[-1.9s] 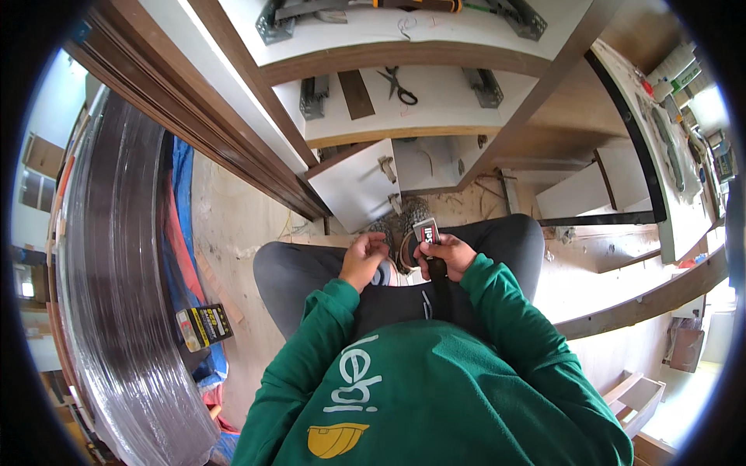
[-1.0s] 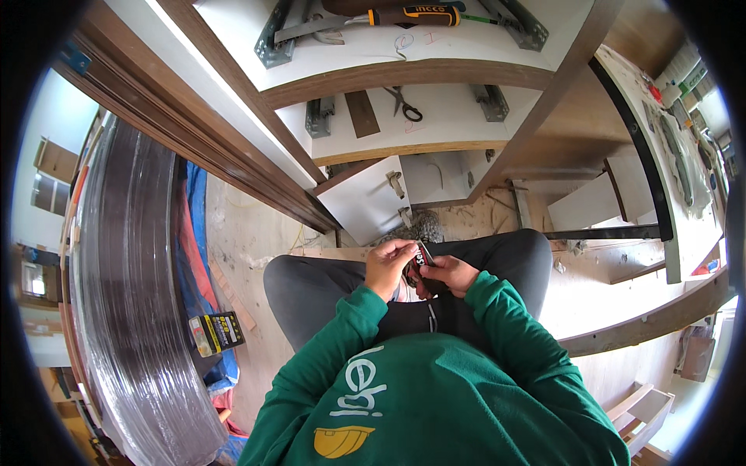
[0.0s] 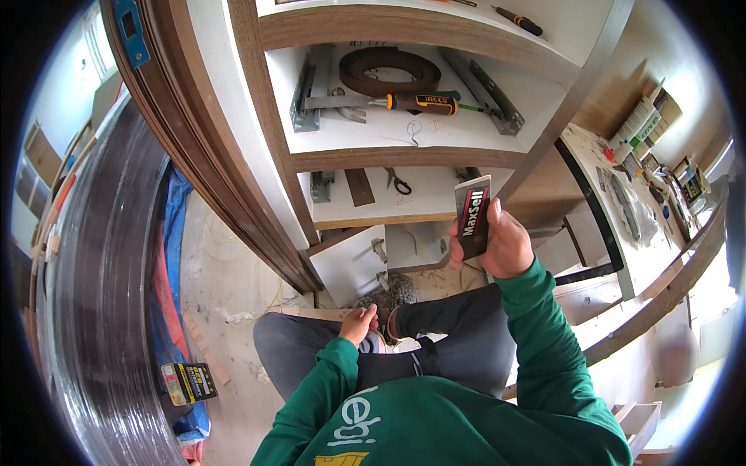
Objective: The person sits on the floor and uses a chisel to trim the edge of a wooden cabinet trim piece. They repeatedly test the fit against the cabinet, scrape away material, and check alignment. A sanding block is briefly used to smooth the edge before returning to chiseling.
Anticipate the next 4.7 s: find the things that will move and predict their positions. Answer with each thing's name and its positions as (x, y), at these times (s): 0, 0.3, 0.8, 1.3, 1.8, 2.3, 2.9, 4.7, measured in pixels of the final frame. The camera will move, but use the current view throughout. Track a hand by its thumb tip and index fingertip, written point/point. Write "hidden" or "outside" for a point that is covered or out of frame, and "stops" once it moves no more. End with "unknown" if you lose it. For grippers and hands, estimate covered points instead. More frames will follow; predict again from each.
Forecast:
black MaxSell flat blade tool: (472, 217) (470, 222) (438, 270) (443, 283) (450, 281) (449, 279) (498, 150) (407, 78)
chisel with black and orange handle: (387, 101) (387, 101) (387, 101) (387, 101) (387, 101) (387, 101) (387, 101) (436, 109)
left hand: (374, 304)/(375, 318) (375, 304)/(376, 318) (404, 266)/(409, 252) (432, 254)/(432, 272) (425, 262)/(420, 270) (419, 264)/(414, 270) (368, 316)/(365, 314) (373, 310)/(368, 318)
right hand: (498, 197)/(454, 221) (494, 202)/(450, 231) (454, 255)/(436, 284) (456, 267)/(441, 297) (461, 264)/(448, 296) (462, 262)/(449, 296) (506, 155)/(490, 164) (462, 124)/(465, 110)

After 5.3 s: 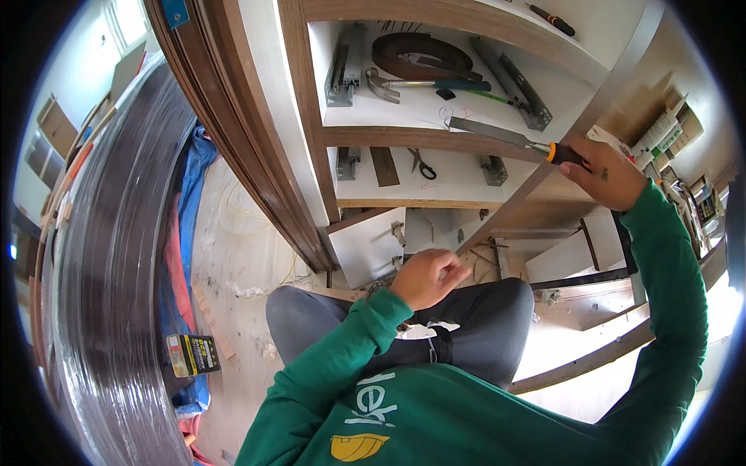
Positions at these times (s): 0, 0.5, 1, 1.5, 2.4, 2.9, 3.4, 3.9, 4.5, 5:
chisel with black and orange handle: (541, 148) (542, 145) (532, 135) (526, 131) (518, 129) (526, 132) (522, 132) (518, 133) (525, 132) (517, 131)
left hand: (467, 269)/(453, 271) (503, 131)/(522, 158) (509, 128)/(524, 151) (502, 127)/(517, 150) (503, 126)/(518, 145) (502, 128)/(518, 146) (473, 126)/(493, 142) (470, 121)/(489, 141) (484, 126)/(501, 144) (474, 124)/(490, 139)
right hand: (563, 168)/(568, 159) (560, 161)/(567, 151) (548, 149)/(566, 145) (542, 145)/(559, 141) (542, 144)/(562, 140) (542, 146)/(563, 142) (538, 145)/(560, 143) (539, 144)/(562, 144) (537, 142)/(559, 140) (534, 140)/(558, 139)

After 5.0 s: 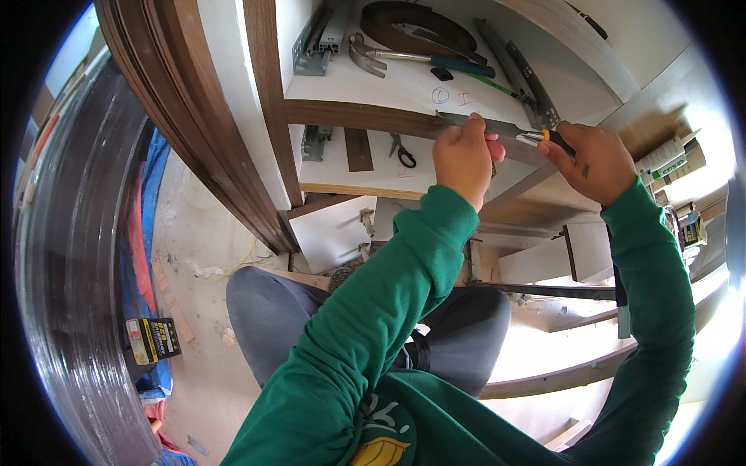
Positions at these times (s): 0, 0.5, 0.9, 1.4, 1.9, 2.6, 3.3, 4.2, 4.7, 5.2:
chisel with black and orange handle: (535, 135) (533, 127) (604, 226) (630, 292) (589, 328) (499, 329) (461, 301) stops
left hand: (473, 114)/(489, 134) (508, 189)/(512, 208) (452, 406)/(463, 386) (420, 359)/(463, 318) (400, 350)/(419, 326) (409, 340)/(399, 351) (408, 347)/(418, 346) (407, 339)/(410, 341) (405, 341)/(408, 337) (406, 328)/(395, 330)
right hand: (543, 145)/(567, 148) (546, 140)/(567, 146) (626, 237)/(608, 268) (646, 302)/(600, 334) (605, 336)/(557, 363) (494, 345)/(479, 359) (437, 342)/(442, 339) (430, 347)/(440, 332) (427, 348)/(438, 331) (454, 321)/(445, 314)

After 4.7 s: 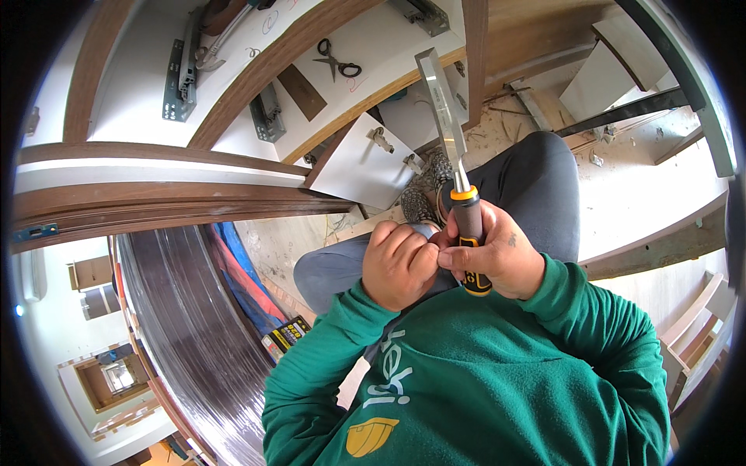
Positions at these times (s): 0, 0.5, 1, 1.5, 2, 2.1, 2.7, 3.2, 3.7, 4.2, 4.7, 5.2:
chisel with black and orange handle: (460, 181) (469, 179) (538, 173) (540, 169) (541, 169) (541, 168) (534, 167) (533, 171) (382, 4) outside outside outside
left hand: (434, 255)/(427, 252) (432, 239)/(419, 246) (263, 77)/(243, 61) (262, 43)/(259, 47) (257, 38)/(253, 46) (256, 39)/(253, 48) (289, 56)/(283, 41) (340, 135)/(338, 136) (408, 216)/(408, 223) stops
right hand: (440, 261)/(453, 233) (465, 214)/(458, 207) (536, 194)/(529, 187) (539, 186)/(532, 183) (541, 187)/(533, 183) (541, 187)/(534, 184) (543, 170)/(522, 176) (536, 170)/(521, 171) (403, 21)/(338, 2) outside outside outside

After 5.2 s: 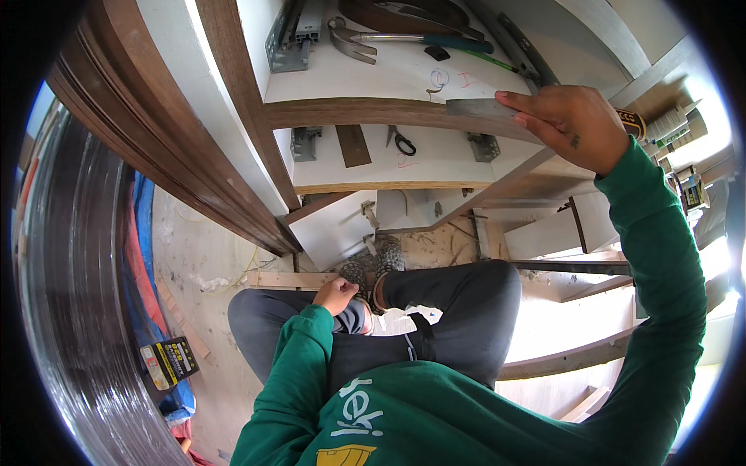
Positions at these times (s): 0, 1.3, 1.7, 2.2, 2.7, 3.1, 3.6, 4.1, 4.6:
chisel with black and orange handle: (548, 113) (542, 111) (539, 111) (525, 110) (579, 176) (582, 223) (590, 242) (595, 237) (597, 229)
left hand: (357, 286)/(349, 291) (360, 288)/(351, 291) (361, 289)/(352, 292) (361, 289)/(352, 290) (362, 279)/(357, 279) (341, 84)/(337, 83) (307, 61)/(308, 53) (379, 118)/(378, 97) (405, 142)/(423, 98)
right hand: (529, 118)/(506, 98) (521, 116)/(501, 95) (521, 117)/(499, 95) (496, 115)/(472, 92) (559, 178)/(541, 144) (582, 238)/(565, 205) (587, 253)/(572, 215) (593, 247)/(577, 210) (592, 242)/(586, 217)

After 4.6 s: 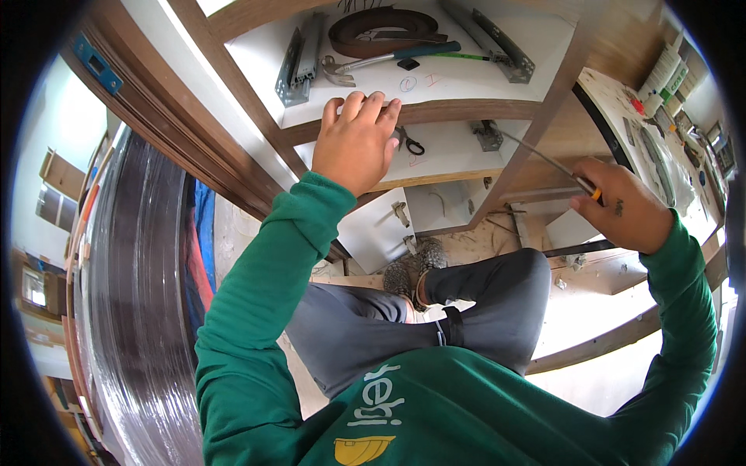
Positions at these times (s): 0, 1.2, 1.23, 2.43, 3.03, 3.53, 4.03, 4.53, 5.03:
chisel with black and orange handle: (579, 182) (508, 86) (510, 84) (499, 83) (499, 84) (493, 86) (486, 84) (492, 86) (501, 98)
left hand: (391, 140)/(396, 103) (459, 90)/(491, 106) (460, 90)/(491, 105) (447, 89)/(479, 102) (448, 89)/(478, 103) (442, 91)/(470, 103) (435, 88)/(464, 102) (445, 90)/(469, 108) (448, 94)/(473, 112)
right hand: (576, 195)/(567, 172) (525, 90)/(539, 81) (524, 87)/(539, 79) (510, 84)/(536, 78) (511, 84)/(538, 81) (507, 85)/(536, 84) (500, 85)/(533, 82) (495, 90)/(528, 89) (558, 120)/(555, 94)

